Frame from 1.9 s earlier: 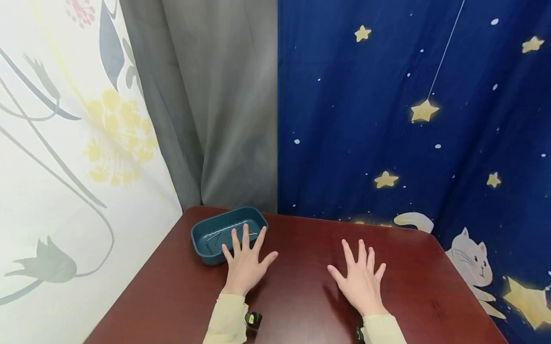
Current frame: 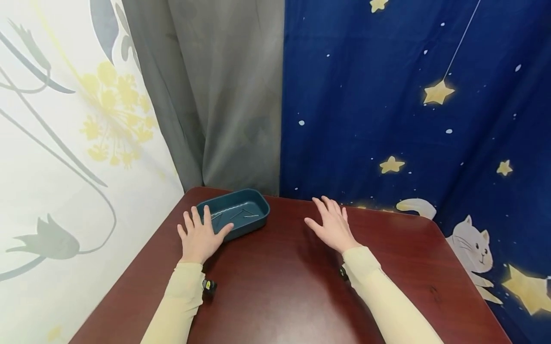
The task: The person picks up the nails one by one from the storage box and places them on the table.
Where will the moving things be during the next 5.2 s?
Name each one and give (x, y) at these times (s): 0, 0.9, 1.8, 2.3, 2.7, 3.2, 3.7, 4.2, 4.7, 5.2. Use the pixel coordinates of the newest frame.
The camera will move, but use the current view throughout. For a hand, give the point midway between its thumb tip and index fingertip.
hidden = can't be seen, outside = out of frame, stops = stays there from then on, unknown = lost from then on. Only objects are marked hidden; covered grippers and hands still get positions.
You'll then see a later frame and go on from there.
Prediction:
dark teal plastic storage box: (232, 214) hidden (248, 223) (250, 227) (256, 229) (273, 233) (292, 237) (298, 240) stops
right hand: (305, 210) (289, 214) (274, 213) (274, 218) (280, 220) (299, 228) (316, 235) (324, 240) unknown

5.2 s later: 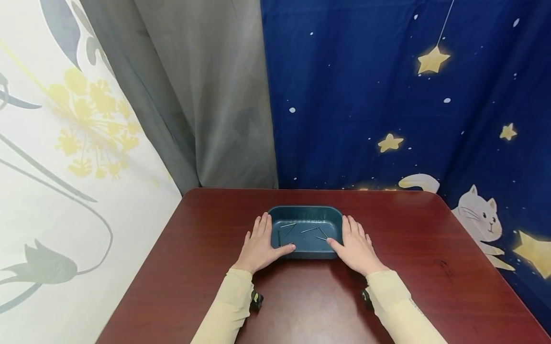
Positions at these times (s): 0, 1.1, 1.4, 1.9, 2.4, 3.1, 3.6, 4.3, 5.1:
thin metal nail: (309, 229) (309, 229) (309, 229) (310, 238) (320, 236) (345, 232) (373, 227) (385, 250) (382, 253)
right hand: (332, 226) (318, 229) (317, 230) (317, 230) (319, 230) (334, 218) (359, 220) (380, 251) (381, 259)

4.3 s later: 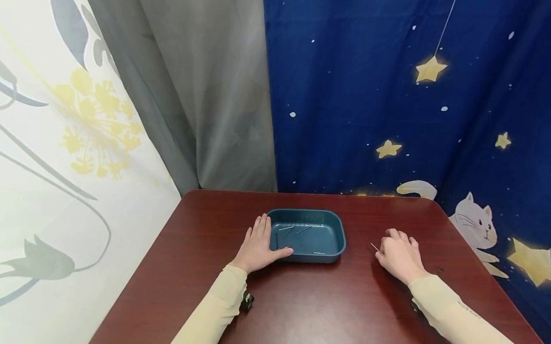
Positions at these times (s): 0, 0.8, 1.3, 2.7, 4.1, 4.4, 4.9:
right hand: (376, 255) (377, 264) (378, 263) (330, 220) (307, 233) (308, 237) (316, 234)

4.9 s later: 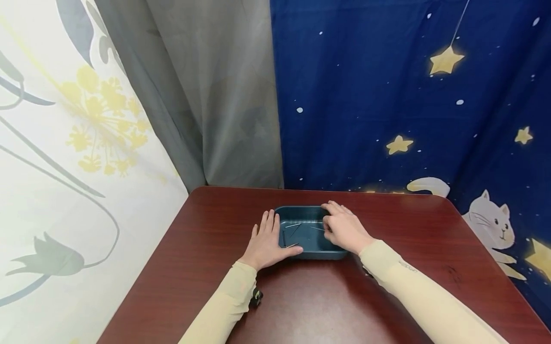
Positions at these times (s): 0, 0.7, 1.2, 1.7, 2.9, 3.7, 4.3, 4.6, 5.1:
thin metal nail: (319, 228) (354, 221) (378, 232) (389, 245) (393, 251) hidden hidden hidden hidden
right hand: (323, 233) (359, 230) (385, 242) (395, 256) (398, 254) (343, 222) (307, 225) (295, 224) (293, 228)

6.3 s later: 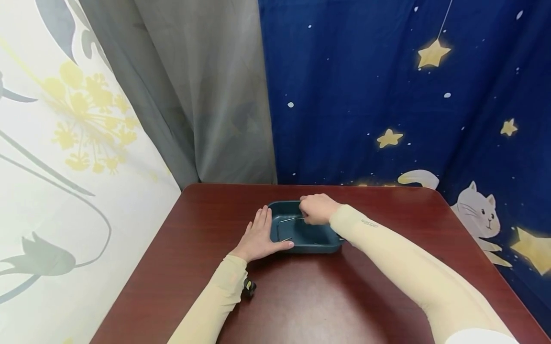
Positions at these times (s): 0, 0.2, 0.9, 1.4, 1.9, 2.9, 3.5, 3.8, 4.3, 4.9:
thin metal nail: (297, 219) (304, 216) (338, 210) (366, 215) (383, 224) (389, 240) stops
right hand: (302, 220) (309, 217) (346, 215) (374, 221) (390, 232) (396, 248) (391, 235) (379, 218) (342, 205) (293, 208)

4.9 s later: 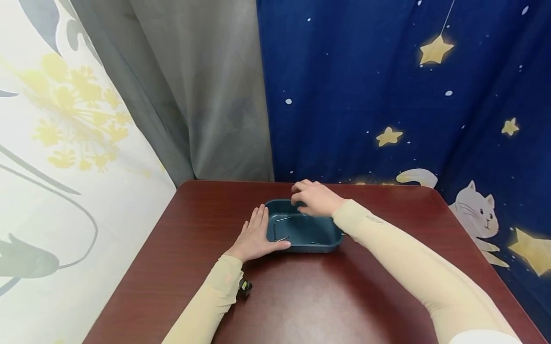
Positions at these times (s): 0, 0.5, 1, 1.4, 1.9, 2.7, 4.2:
thin metal nail: (283, 219) (283, 219) (283, 220) (284, 220) (289, 217) (316, 204) (390, 236)
right hand: (291, 208) (282, 216) (286, 219) (285, 220) (291, 220) (322, 208) (400, 244)

